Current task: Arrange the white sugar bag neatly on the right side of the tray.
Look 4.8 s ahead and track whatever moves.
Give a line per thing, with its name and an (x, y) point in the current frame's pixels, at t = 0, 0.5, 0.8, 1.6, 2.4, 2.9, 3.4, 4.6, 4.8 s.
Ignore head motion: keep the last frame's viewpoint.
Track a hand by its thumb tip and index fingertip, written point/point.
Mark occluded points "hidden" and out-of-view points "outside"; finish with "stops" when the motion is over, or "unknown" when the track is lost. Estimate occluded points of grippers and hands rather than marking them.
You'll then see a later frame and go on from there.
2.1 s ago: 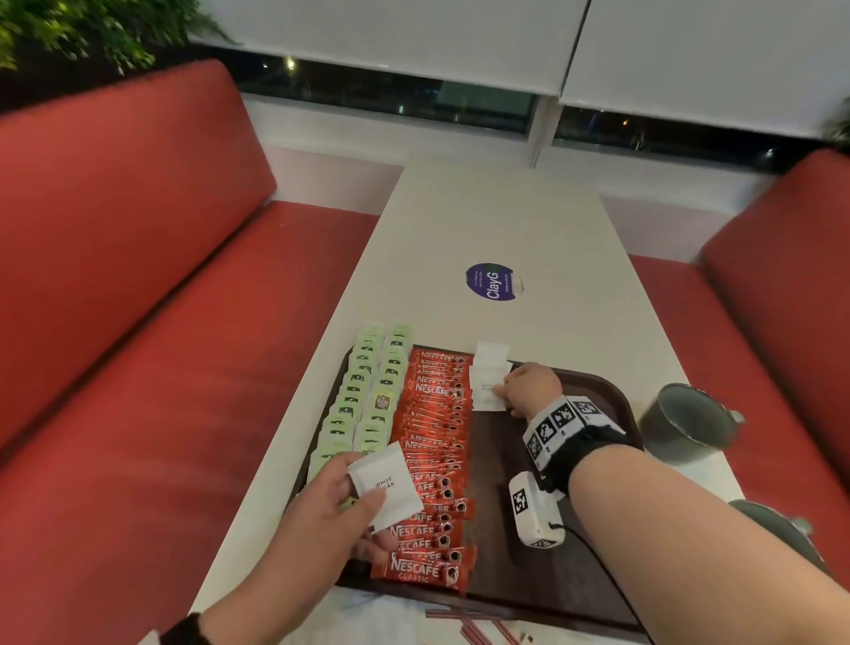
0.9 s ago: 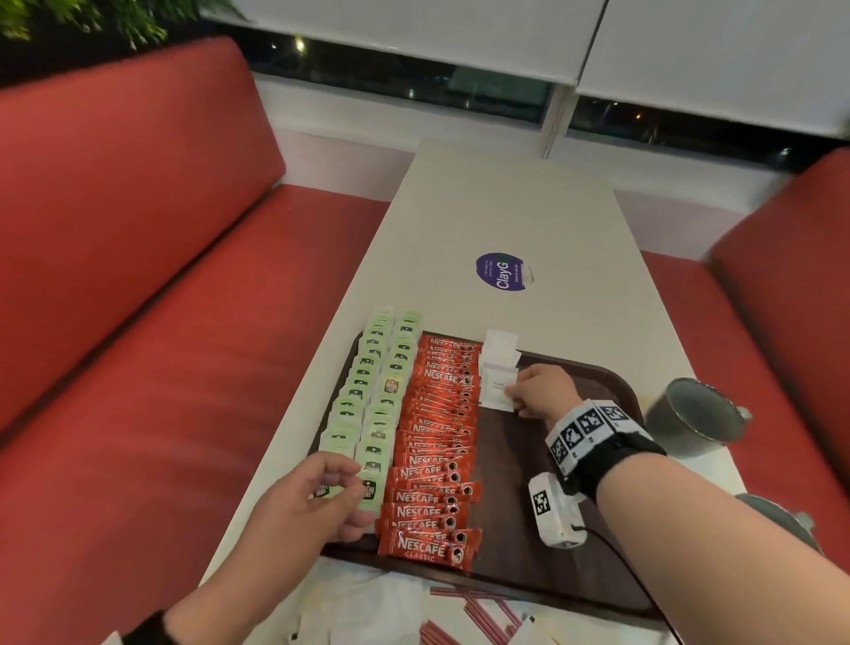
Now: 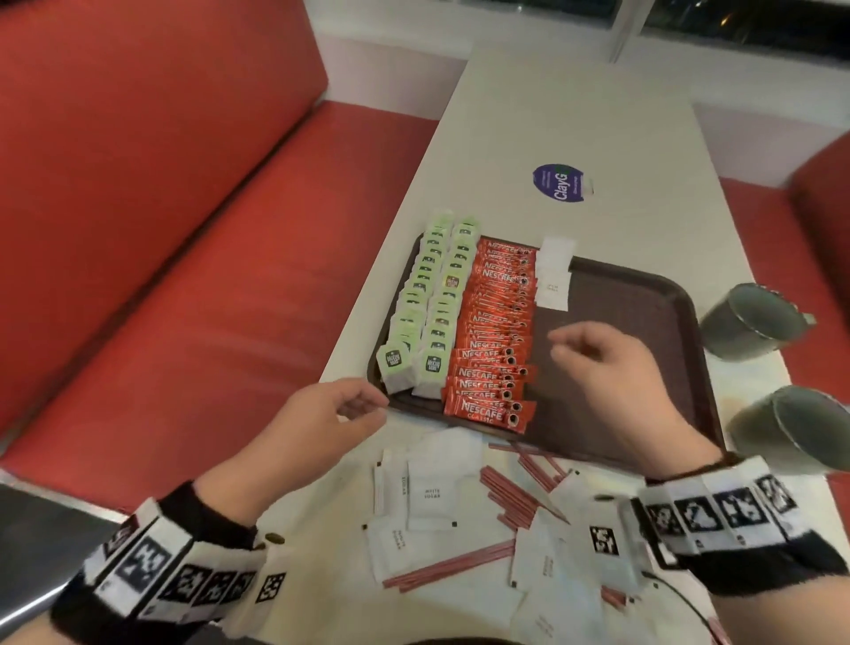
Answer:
white sugar packet: (432, 499) (429, 507) (434, 494) (550, 480) (564, 297) (560, 292) hidden hidden hidden
white sugar packet: (394, 485) (394, 485) (402, 490) (414, 483) (437, 360) (453, 330) (552, 303) stops
left hand: (383, 413)/(389, 409) (394, 496)/(403, 444) (394, 492)/(405, 455) (396, 461)/(370, 480) (414, 372)/(423, 368) (437, 348)/(441, 343) (487, 342)/(479, 332) (406, 465)/(399, 422) (425, 470)/(410, 444)
right hand: (553, 345)/(543, 337) (430, 516)/(423, 439) (438, 503)/(435, 447) (554, 471)/(553, 470) (578, 297)/(575, 293) (573, 270)/(572, 271) (556, 303)/(548, 298) (455, 449)/(447, 426) (455, 458)/(446, 431)

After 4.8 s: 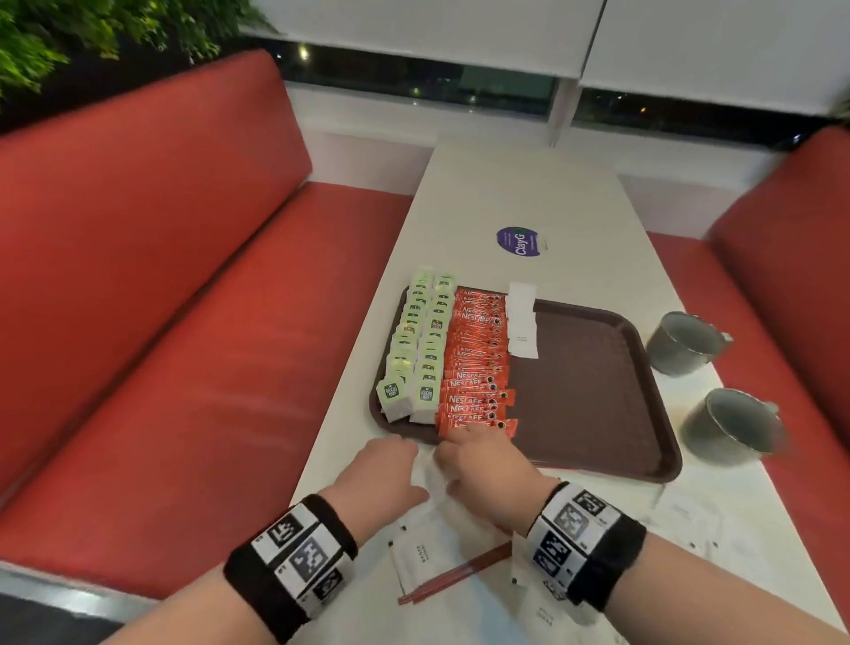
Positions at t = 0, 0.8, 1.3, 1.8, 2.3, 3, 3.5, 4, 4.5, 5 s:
white sugar packet: (417, 492) (409, 487) (424, 458) (521, 447) (545, 351) (530, 350) hidden hidden hidden hidden
white sugar packet: (439, 468) (429, 467) (430, 419) (465, 425) (470, 391) (486, 371) (537, 339) (527, 363) stops
left hand: (426, 486)/(410, 465) (411, 481)/(417, 454) (441, 442)/(449, 415) (452, 413)/(472, 421) (459, 393)/(473, 389) (481, 376)/(490, 364) (481, 364)/(488, 356) (422, 431)/(429, 423) (438, 466)/(438, 451) (432, 542)/(434, 496)
right hand: (452, 472)/(441, 450) (445, 486)/(439, 440) (430, 461)/(445, 465) (533, 455)/(534, 463) (557, 351)/(557, 353) (540, 333)/(537, 344) (549, 343)/(547, 345) (540, 365)/(545, 370) (544, 360)/(544, 362) (580, 509)/(586, 502)

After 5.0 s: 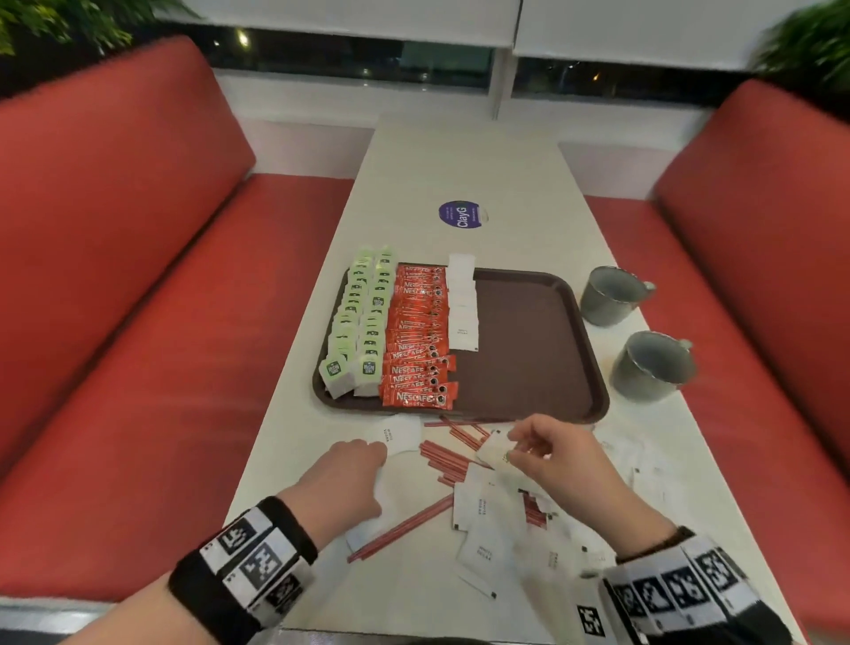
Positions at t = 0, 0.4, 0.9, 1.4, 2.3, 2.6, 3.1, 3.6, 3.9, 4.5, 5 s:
white sugar packet: (485, 552) (485, 552) (485, 552) (485, 552) (485, 552) (482, 548) (487, 513) (485, 343) (466, 346) (460, 339) (457, 316)
white sugar packet: (483, 505) (483, 505) (475, 509) (487, 493) (444, 457) (426, 443) (414, 434) (398, 400) (397, 383) (403, 381) (424, 357)
white sugar packet: hidden hidden hidden hidden (417, 428) (398, 416) (385, 410) (368, 385) (367, 370) (373, 365) (395, 343)
left hand: (379, 504)/(380, 462) (376, 497)/(383, 465) (470, 514)/(472, 469) (482, 497)/(490, 486) (420, 440)/(433, 420) (402, 428)/(415, 404) (391, 424)/(402, 397) (376, 399)/(386, 374) (374, 386)/(383, 372) (379, 384)/(389, 365) (404, 355)/(411, 339)
right hand: (507, 453)/(510, 445) (481, 527)/(480, 471) (491, 510)/(481, 486) (498, 496)/(478, 476) (490, 518)/(495, 492) (487, 547)/(493, 516) (501, 501)/(511, 508) (489, 318)/(478, 330) (463, 321)/(453, 330) (462, 354)/(460, 365) (427, 364)/(449, 362)

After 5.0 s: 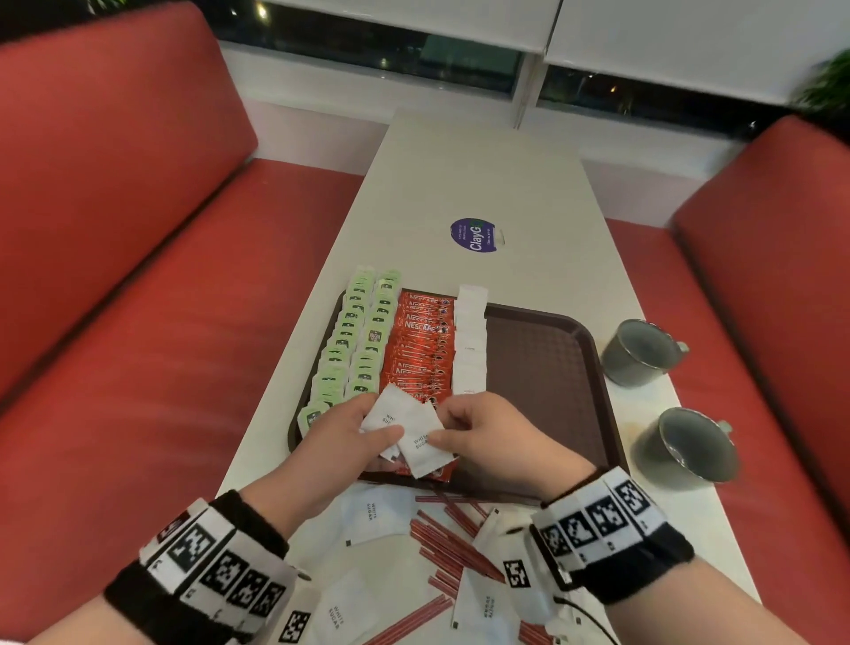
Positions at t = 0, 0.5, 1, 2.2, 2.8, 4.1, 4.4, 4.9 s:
white sugar packet: (425, 442) (470, 414) (467, 415) (467, 415) hidden hidden hidden hidden
white sugar packet: (390, 416) (392, 417) (405, 416) (466, 439) (467, 448) stops
white sugar packet: (377, 512) (377, 512) (377, 512) (377, 512) (378, 513) (361, 504) (344, 505) (297, 507)
left hand: (400, 424)/(411, 404) (384, 399)/(403, 403) (398, 414)/(412, 405) (368, 451)/(373, 439) (369, 512)/(375, 489) (333, 527)/(345, 499) (328, 532)/(329, 514) (285, 530)/(263, 535)
right hand: (426, 437)/(454, 443) (479, 413)/(483, 420) (478, 445)/(467, 450) (480, 439)/(478, 450) (401, 536)/(404, 524) (347, 637)/(323, 573) (350, 632)/(315, 567) (344, 618)/(325, 576)

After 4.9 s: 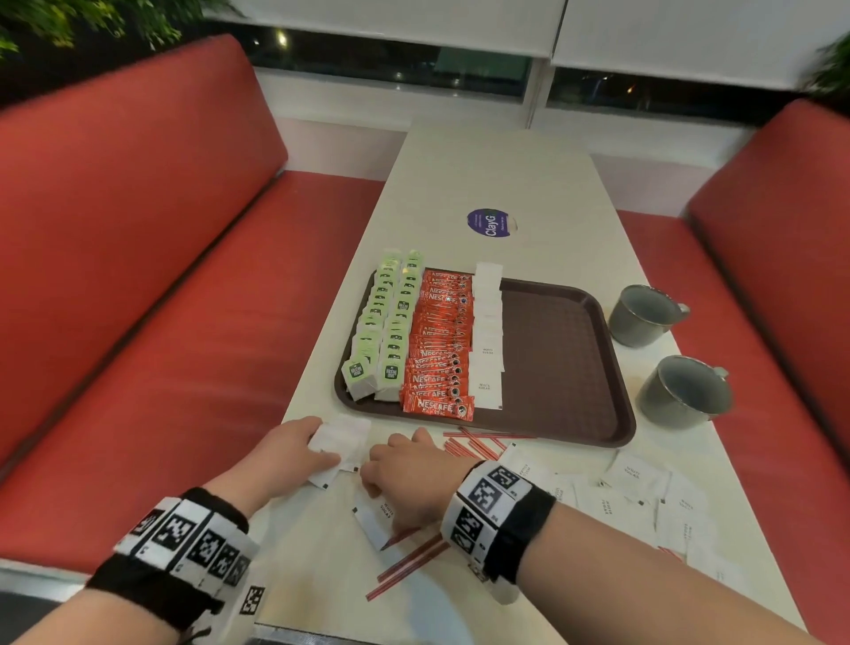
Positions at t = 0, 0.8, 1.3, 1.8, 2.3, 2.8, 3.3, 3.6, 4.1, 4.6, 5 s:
white sugar packet: (380, 519) (492, 386) (485, 395) (487, 401) hidden hidden hidden hidden hidden hidden hidden
white sugar packet: (345, 436) (390, 392) (412, 387) (489, 374) (483, 401) stops
white sugar packet: (323, 459) (361, 410) (387, 405) (412, 402) (422, 399) (478, 353) (521, 280) (515, 284) stops
white sugar packet: hidden hidden hidden hidden hidden hidden hidden hidden (523, 465) (523, 465) (537, 482)
left hand: (337, 452)/(320, 452) (370, 407)/(376, 390) (394, 401)/(402, 384) (414, 389)/(426, 377) (426, 386)/(435, 378) (460, 353)/(463, 339) (402, 386)/(404, 380) (404, 384)/(407, 379) (401, 394)/(407, 387) (488, 429)/(494, 425) (525, 463)/(550, 458)
right hand: (387, 516)/(370, 487) (497, 372)/(478, 365) (475, 369)/(481, 365) (502, 372)/(505, 379) (498, 398)/(504, 400) (489, 361)/(491, 366) (532, 285)/(533, 282) (525, 292)/(524, 294) (554, 270)/(547, 273) (639, 480)/(645, 475) (603, 517)/(599, 464)

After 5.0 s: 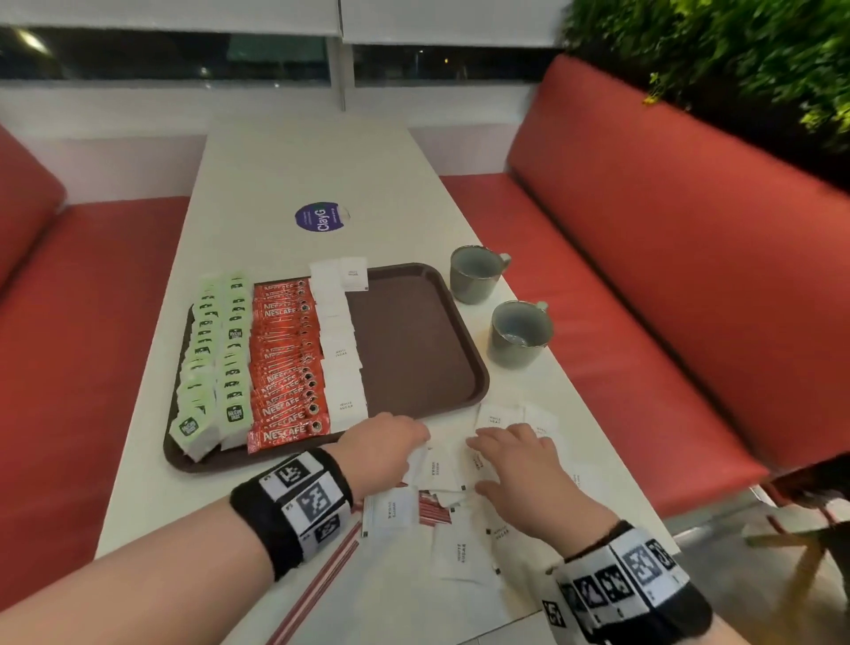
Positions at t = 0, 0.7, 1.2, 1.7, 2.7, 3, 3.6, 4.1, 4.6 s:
white sugar packet: (481, 465) (472, 454) (394, 410) (337, 348) (353, 280) (338, 263) (338, 263) hidden hidden
white sugar packet: (416, 464) (380, 443) (360, 439) (321, 391) (283, 374) (283, 358) (358, 273) (355, 287) (358, 288)
left hand: (398, 452)/(422, 436) (388, 415)/(380, 431) (377, 434)/(385, 412) (328, 383)/(330, 362) (285, 370)/(289, 350) (284, 359)/(288, 337) (278, 360)/(275, 353) (266, 384)/(267, 378) (295, 399)/(297, 393)
right hand: (473, 475)/(461, 427) (478, 439)/(461, 440) (384, 425)/(376, 375) (356, 342)/(357, 341) (370, 265)/(365, 262) (314, 286)/(314, 290) (376, 269)/(374, 270) (370, 277)/(368, 279) (497, 357)/(494, 353)

